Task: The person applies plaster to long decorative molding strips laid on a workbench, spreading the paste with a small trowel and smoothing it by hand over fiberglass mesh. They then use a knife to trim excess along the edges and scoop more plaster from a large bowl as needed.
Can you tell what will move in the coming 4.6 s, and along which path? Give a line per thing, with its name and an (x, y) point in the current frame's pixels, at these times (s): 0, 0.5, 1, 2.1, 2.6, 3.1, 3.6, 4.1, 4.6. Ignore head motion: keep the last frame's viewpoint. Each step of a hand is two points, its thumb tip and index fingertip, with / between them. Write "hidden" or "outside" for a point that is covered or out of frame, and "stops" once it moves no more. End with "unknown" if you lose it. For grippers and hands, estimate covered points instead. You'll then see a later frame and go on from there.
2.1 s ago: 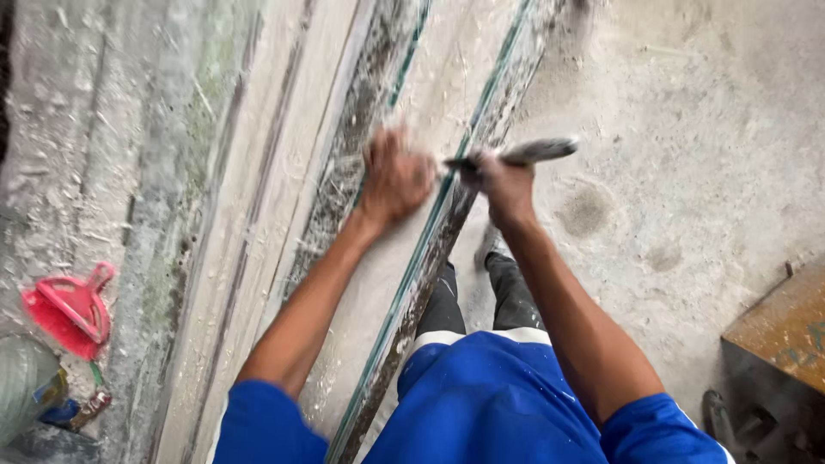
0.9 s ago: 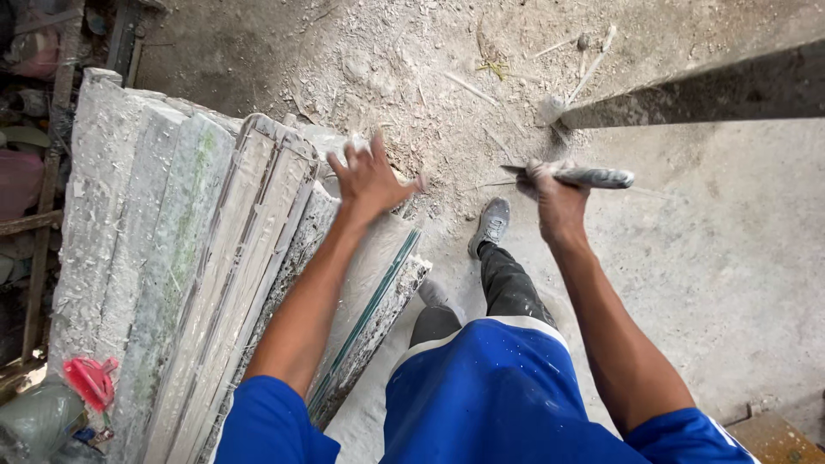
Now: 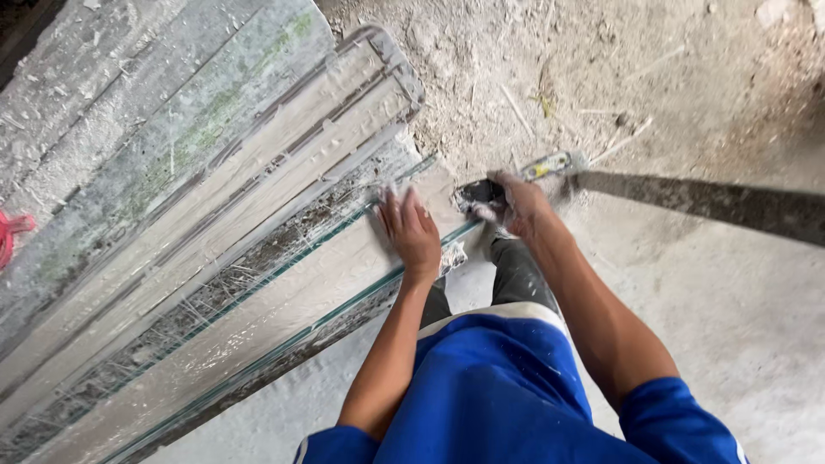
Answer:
putty knife with plaster-coated handle: (513, 180) (549, 160) (542, 85) (476, 87) (390, 108) (310, 173) (190, 255) (75, 341) (8, 400)
left hand: (433, 204)/(417, 181) (471, 214)/(439, 188) (477, 184)/(442, 150) (468, 167)/(434, 162) (507, 146)/(481, 134) (438, 165)/(402, 159) (327, 234)/(293, 224) (216, 309)/(185, 295) (142, 374)/(120, 359)
right hand: (491, 168)/(479, 176) (523, 163)/(508, 170) (518, 97)/(511, 106) (456, 107)/(459, 115) (417, 134)/(424, 128) (341, 196)/(341, 187) (228, 262)/(225, 254) (119, 340)/(120, 329) (57, 396)/(61, 383)

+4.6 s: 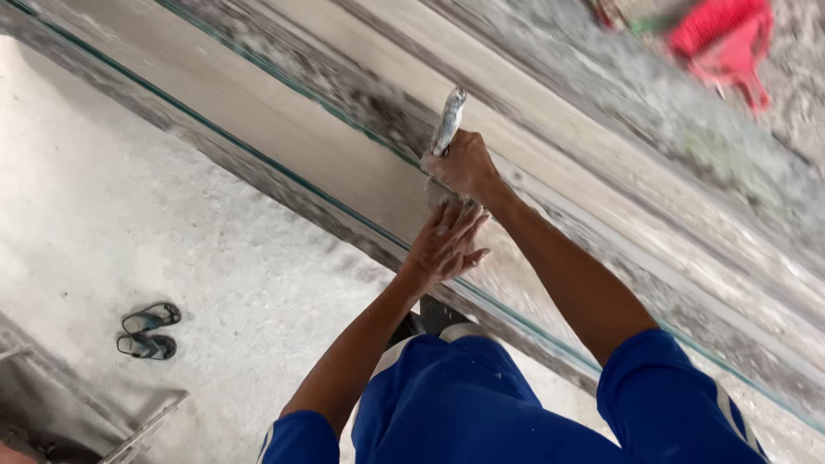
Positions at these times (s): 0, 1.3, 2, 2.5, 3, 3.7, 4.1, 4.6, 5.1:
putty knife with plaster-coated handle: (446, 129) (283, 28) outside outside outside outside stops
left hand: (489, 251)/(485, 210) (298, 159)/(301, 124) (117, 15)/outside outside outside outside outside (93, 115)/(71, 92) (343, 250)/(333, 224)
right hand: (421, 156)/(436, 152) (272, 63)/(286, 62) outside outside outside outside outside (204, 110)/(228, 63) (418, 239)/(451, 198)

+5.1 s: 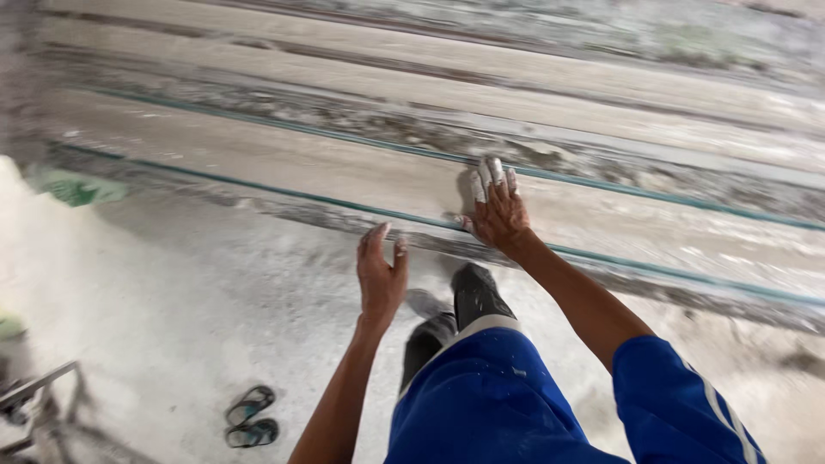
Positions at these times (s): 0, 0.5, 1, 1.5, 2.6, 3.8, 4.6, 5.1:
left hand: (401, 241)/(385, 222) (631, 274)/(612, 255) outside/(810, 291) outside (664, 277)/(643, 263) (103, 186)/(98, 179) outside outside/(2, 162)
right hand: (460, 219)/(475, 172) (665, 269)/(682, 223) outside outside (636, 213)/(616, 203) (142, 132)/(151, 124) (94, 143)/(104, 105) (101, 137)/(116, 154)

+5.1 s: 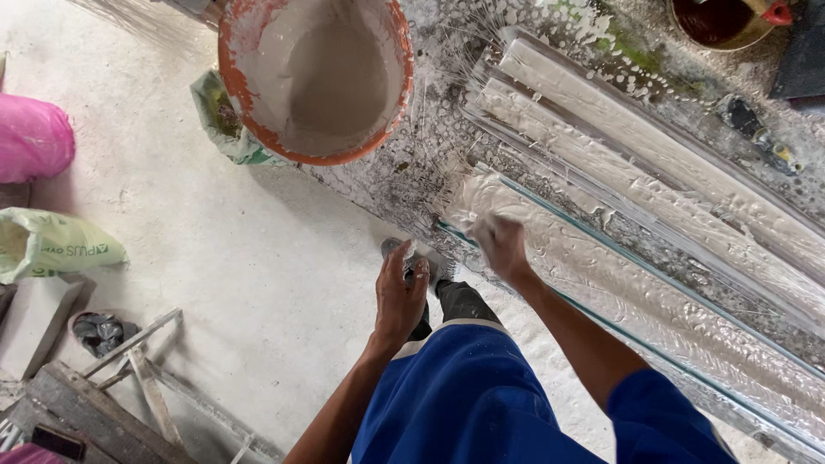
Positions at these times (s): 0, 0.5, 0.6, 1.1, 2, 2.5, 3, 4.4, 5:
bent wire loop: hidden hidden hidden hidden outside outside outside (537, 237) (510, 207)
bent wire loop: hidden hidden hidden hidden outside outside outside (540, 237) (524, 199)
bent wire loop: hidden hidden hidden hidden outside outside outside (532, 237) (516, 200)
left hand: (424, 262)/(409, 240) (435, 220)/(412, 188) (428, 213)/(403, 184) (413, 185)/(404, 163) outside outside outside (461, 228)/(467, 214) (492, 223)/(492, 211)
right hand: (473, 217)/(478, 236) (470, 236)/(470, 232) (499, 236)/(501, 232) (519, 226)/(524, 220) outside outside outside (542, 235)/(543, 229) (518, 209)/(520, 202)

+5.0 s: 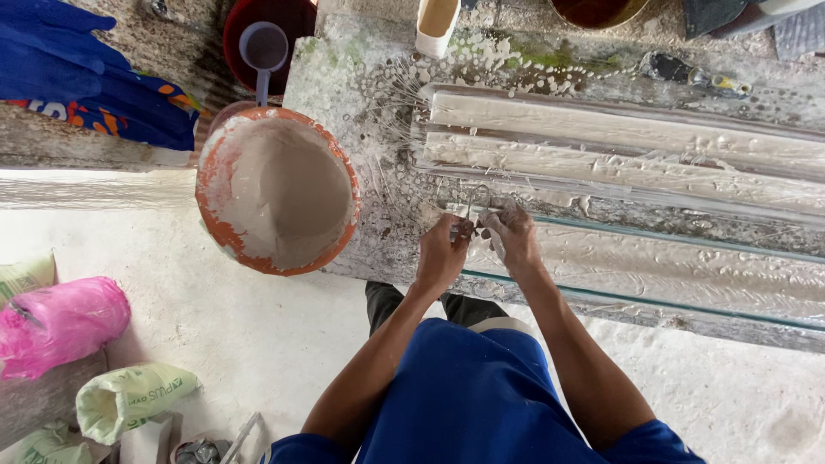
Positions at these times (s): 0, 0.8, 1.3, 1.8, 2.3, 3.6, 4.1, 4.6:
bent wire loop: (474, 217) (457, 237) stops
bent wire loop: (481, 206) (494, 95) (494, 95) (494, 95) (494, 95) (494, 95) (460, 128) (419, 105)
bent wire loop: (481, 206) (482, 150) (433, 138) hidden hidden hidden hidden hidden
left hand: (468, 234)/(464, 225) (444, 196)/(443, 182) (419, 155)/(419, 155) (397, 160)/(394, 158) (419, 162)/(410, 152) (430, 157)/(401, 145) (448, 134)/(435, 117) (418, 105)/(423, 109)
right hand: (485, 214)/(486, 206) (477, 165)/(481, 157) (443, 161)/(445, 155) (416, 164)/(414, 148) (466, 168)/(472, 159) (537, 127)/(541, 123) (481, 127)/(479, 128) (436, 111)/(442, 97)

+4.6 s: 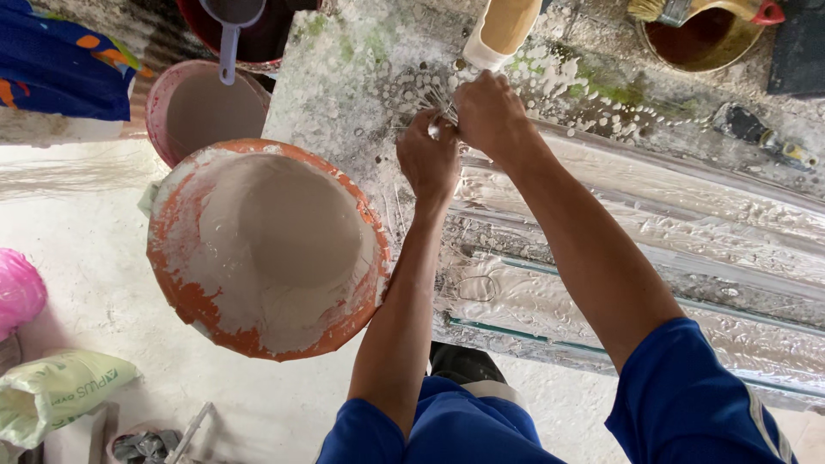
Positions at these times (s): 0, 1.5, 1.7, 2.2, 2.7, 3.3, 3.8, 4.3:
bent wire loop: (446, 121) (463, 137) stops
left hand: (442, 117)/(446, 121) (468, 136)/(431, 115) (469, 135)/(434, 111) (464, 144)/(431, 113) (468, 147)/(427, 129) (435, 216)/(414, 190) (437, 256)/(420, 226) (446, 281)/(436, 266)
right hand: (459, 124)/(469, 107) (476, 179)/(488, 145) (489, 186)/(516, 152) (468, 190)/(489, 148) (515, 184)/(558, 137) (553, 147)/(554, 140) (498, 208)/(501, 202) (497, 298)/(503, 298)

